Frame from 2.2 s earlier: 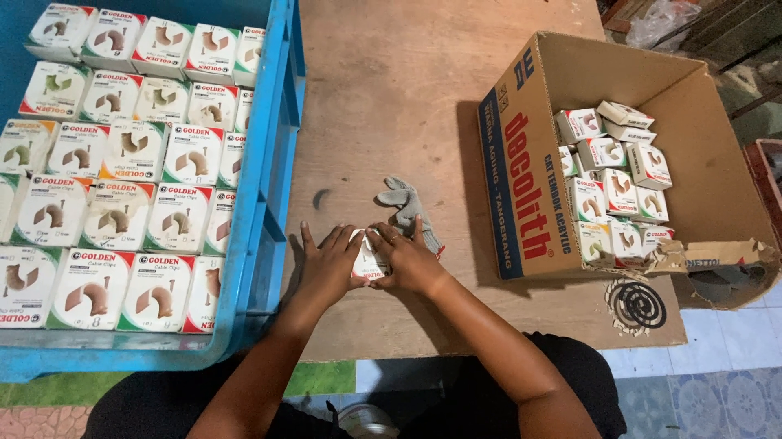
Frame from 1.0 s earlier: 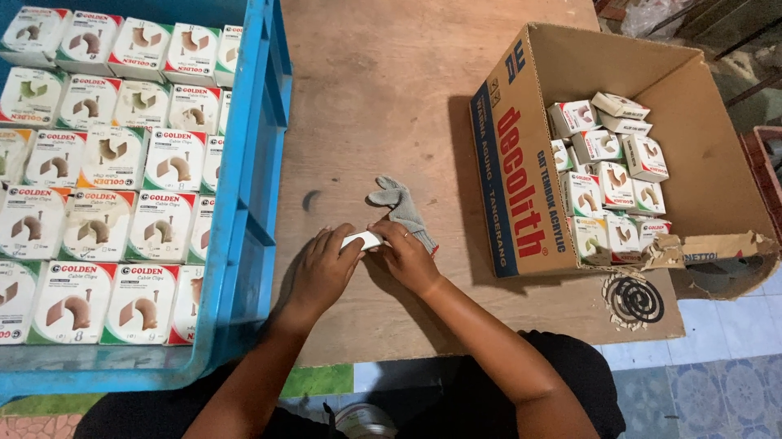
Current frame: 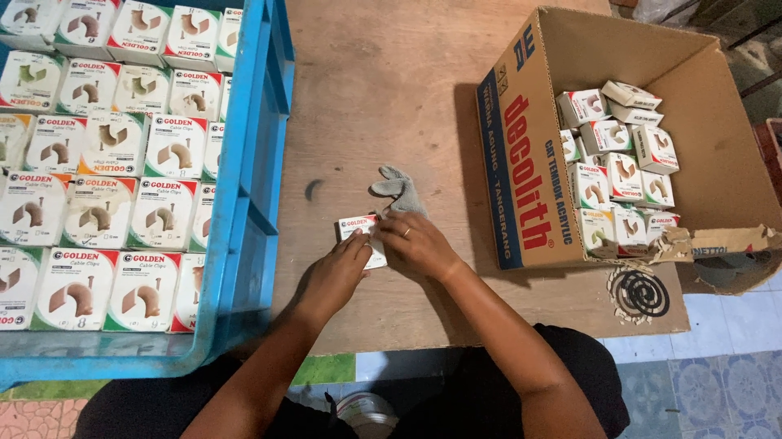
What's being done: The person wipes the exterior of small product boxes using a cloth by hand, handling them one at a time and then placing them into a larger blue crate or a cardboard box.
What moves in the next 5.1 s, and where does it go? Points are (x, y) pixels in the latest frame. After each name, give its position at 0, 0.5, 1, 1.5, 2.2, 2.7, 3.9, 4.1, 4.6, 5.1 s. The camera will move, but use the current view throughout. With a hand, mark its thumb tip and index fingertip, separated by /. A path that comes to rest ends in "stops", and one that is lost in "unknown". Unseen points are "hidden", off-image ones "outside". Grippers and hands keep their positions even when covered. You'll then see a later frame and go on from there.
grey glove used as wiping cloth: (403, 195) (398, 197) (404, 223) (397, 220) (406, 217) (408, 212) (406, 212) (402, 219) (408, 215) (408, 215)
left hand: (363, 274)/(366, 253) (366, 272)/(363, 249) (358, 272)/(354, 218) (360, 277)/(355, 218) (360, 270)/(347, 224) stops
right hand: (391, 244)/(379, 234) (387, 234)/(388, 232) (357, 296)/(356, 256) (358, 290)/(363, 276) (360, 281)/(366, 238) (358, 273)/(367, 230) (352, 266)/(355, 228) (343, 282)/(345, 240) (351, 276)/(364, 234) (354, 277)/(366, 237)

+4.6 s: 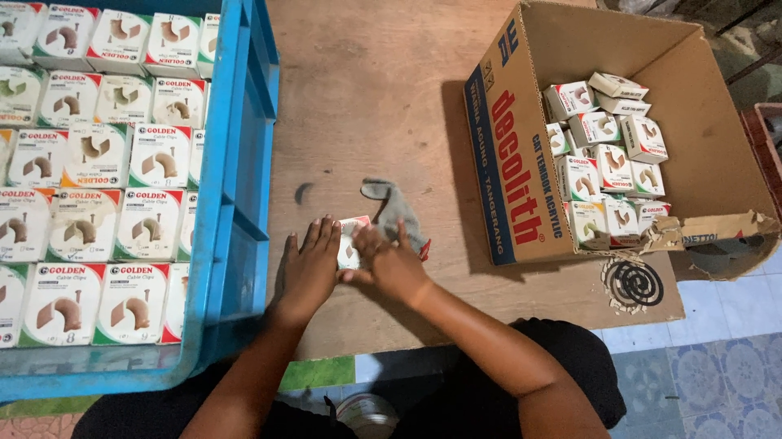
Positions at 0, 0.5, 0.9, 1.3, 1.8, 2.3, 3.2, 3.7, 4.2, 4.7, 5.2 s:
small white Golden cable clip box: (351, 243) (351, 242) (350, 242) (349, 243) (354, 243) (356, 242) (352, 242) (358, 242) (359, 244) (358, 246) (370, 265)
grey glove used as wiping cloth: (397, 213) (397, 213) (388, 221) (385, 225) (388, 217) (392, 217) (390, 206) (389, 220) (401, 241) stops
left hand: (348, 271)/(336, 223) (349, 272)/(335, 225) (352, 279)/(335, 225) (351, 284)/(335, 225) (353, 274)/(335, 224) (355, 271)/(336, 224) (354, 275)/(333, 217) (354, 274)/(340, 220) (354, 274)/(342, 226) (354, 278)/(343, 227) (363, 305)/(348, 235)
right hand: (343, 276)/(355, 234) (346, 277)/(357, 237) (344, 300)/(349, 261) (350, 310)/(350, 279) (362, 278)/(371, 256) (361, 287)/(369, 256) (346, 263)/(351, 235) (374, 287)/(399, 278) (366, 282)/(359, 216) (371, 279)/(364, 222) (391, 308)/(376, 229)

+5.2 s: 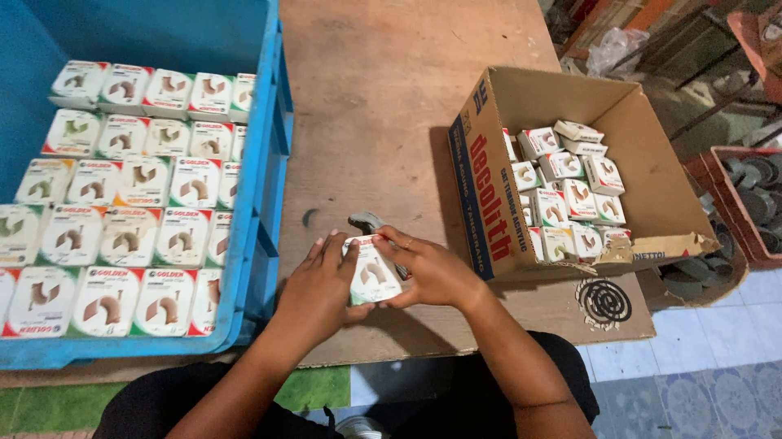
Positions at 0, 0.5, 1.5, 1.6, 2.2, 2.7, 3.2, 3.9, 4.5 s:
small white Golden cable clip box: (371, 271) (280, 222) (97, 168) (97, 170) (103, 171) (98, 181) (98, 181) (98, 181) hidden
left hand: (365, 305)/(354, 246) (265, 276)/(257, 183) (90, 200)/(84, 138) (87, 201)/(85, 145) (99, 208)/(107, 157) (103, 210)/(78, 154) (144, 187)/(84, 89) (403, 295)/(399, 225) (410, 327)/(399, 281)
right hand: (390, 308)/(377, 241) (306, 274)/(293, 183) (98, 198)/(92, 137) (95, 201)/(93, 141) (117, 209)/(117, 150) (104, 209)/(78, 140) (160, 189)/(59, 84) (416, 303)/(403, 233) (410, 340)/(400, 280)

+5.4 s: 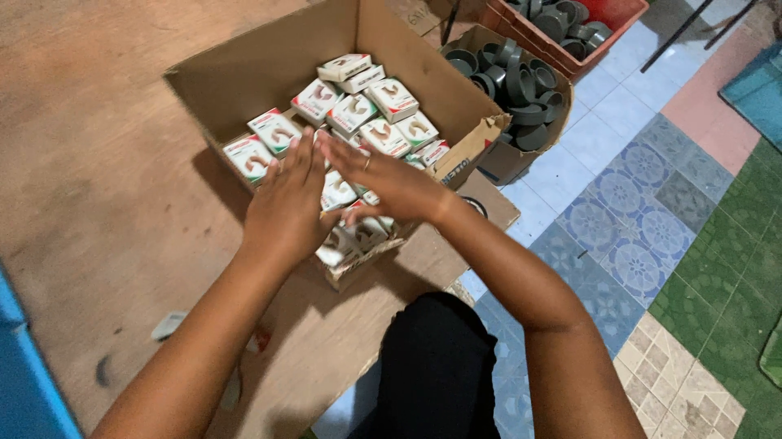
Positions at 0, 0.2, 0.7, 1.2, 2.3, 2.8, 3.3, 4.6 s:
grey glove used as wiping cloth: (177, 327) (177, 327) (177, 327) (177, 327) (177, 327) (177, 327) (177, 327) (209, 342)
small white Golden cable clip box: hidden hidden (374, 165) (371, 168) (371, 144) (325, 200) (208, 339) (192, 381)
left hand: (340, 218)/(316, 147) (363, 165)/(343, 111) (381, 188)/(356, 143) (372, 189)/(355, 147) (361, 171)/(353, 113) (319, 239)/(299, 158) (205, 387)/(166, 324) (196, 417)/(174, 375)
right hand: (348, 225)/(319, 150) (372, 173)/(349, 107) (394, 175)/(358, 135) (392, 185)/(361, 140) (381, 166)/(363, 107) (346, 224)/(313, 147) (243, 355)/(186, 300) (238, 381)/(223, 375)

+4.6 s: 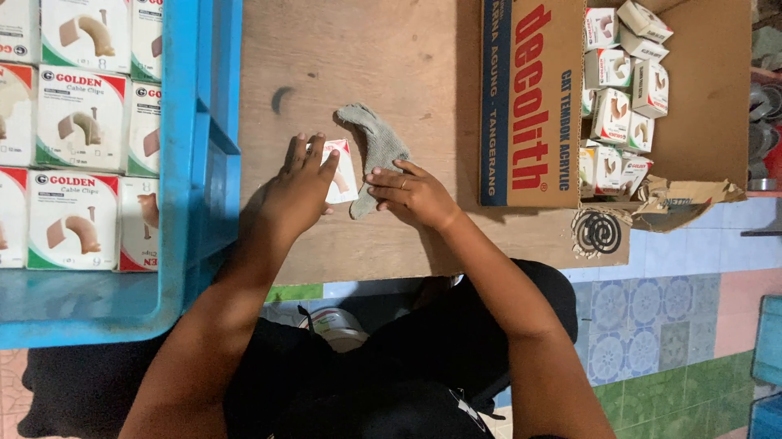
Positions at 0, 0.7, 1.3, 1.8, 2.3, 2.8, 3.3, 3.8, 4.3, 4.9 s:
grey glove used as wiping cloth: (380, 152) (385, 150) (385, 147) (384, 135) (384, 132) (391, 129) (383, 147) stops
left hand: (326, 204)/(333, 152) (337, 206)/(316, 139) (332, 201)/(307, 134) (319, 195)/(306, 132) (323, 197)/(312, 131) (333, 201)/(316, 138) stops
right hand: (376, 206)/(370, 191) (341, 224)/(338, 191) (326, 238)/(326, 175) (313, 210)/(317, 154) (315, 214)/(313, 153) (323, 210)/(335, 149) (346, 242)/(345, 189) (349, 228)/(334, 197) (325, 248)/(319, 190) (311, 220)/(317, 169)

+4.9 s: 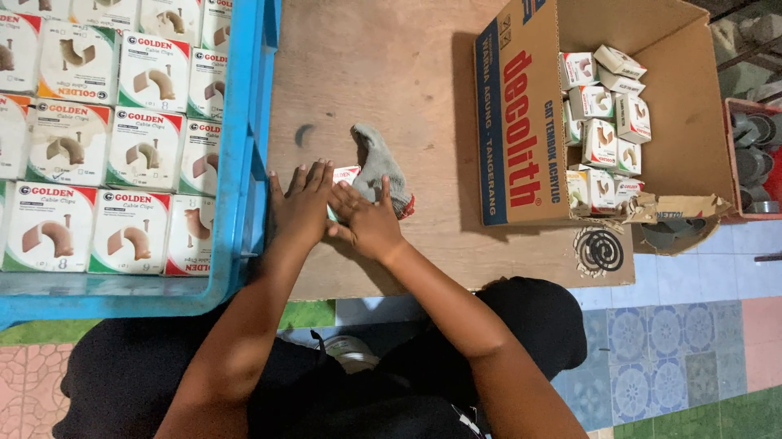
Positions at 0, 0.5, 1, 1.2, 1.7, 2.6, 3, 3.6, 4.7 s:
left hand: (333, 225)/(328, 164) (335, 225)/(329, 168) (334, 228)/(334, 168) (336, 226)/(336, 170) (338, 228)/(333, 166) (335, 224)/(330, 164) (338, 230)/(331, 166) (341, 225)/(330, 165) (334, 214)/(322, 147)
right hand: (321, 233)/(325, 192) (325, 219)/(334, 177) (330, 210)/(342, 169) (326, 244)/(337, 194) (330, 251)/(341, 202) (341, 265)/(338, 212) (356, 254)/(346, 219) (351, 233)/(353, 202) (321, 240)/(333, 183)

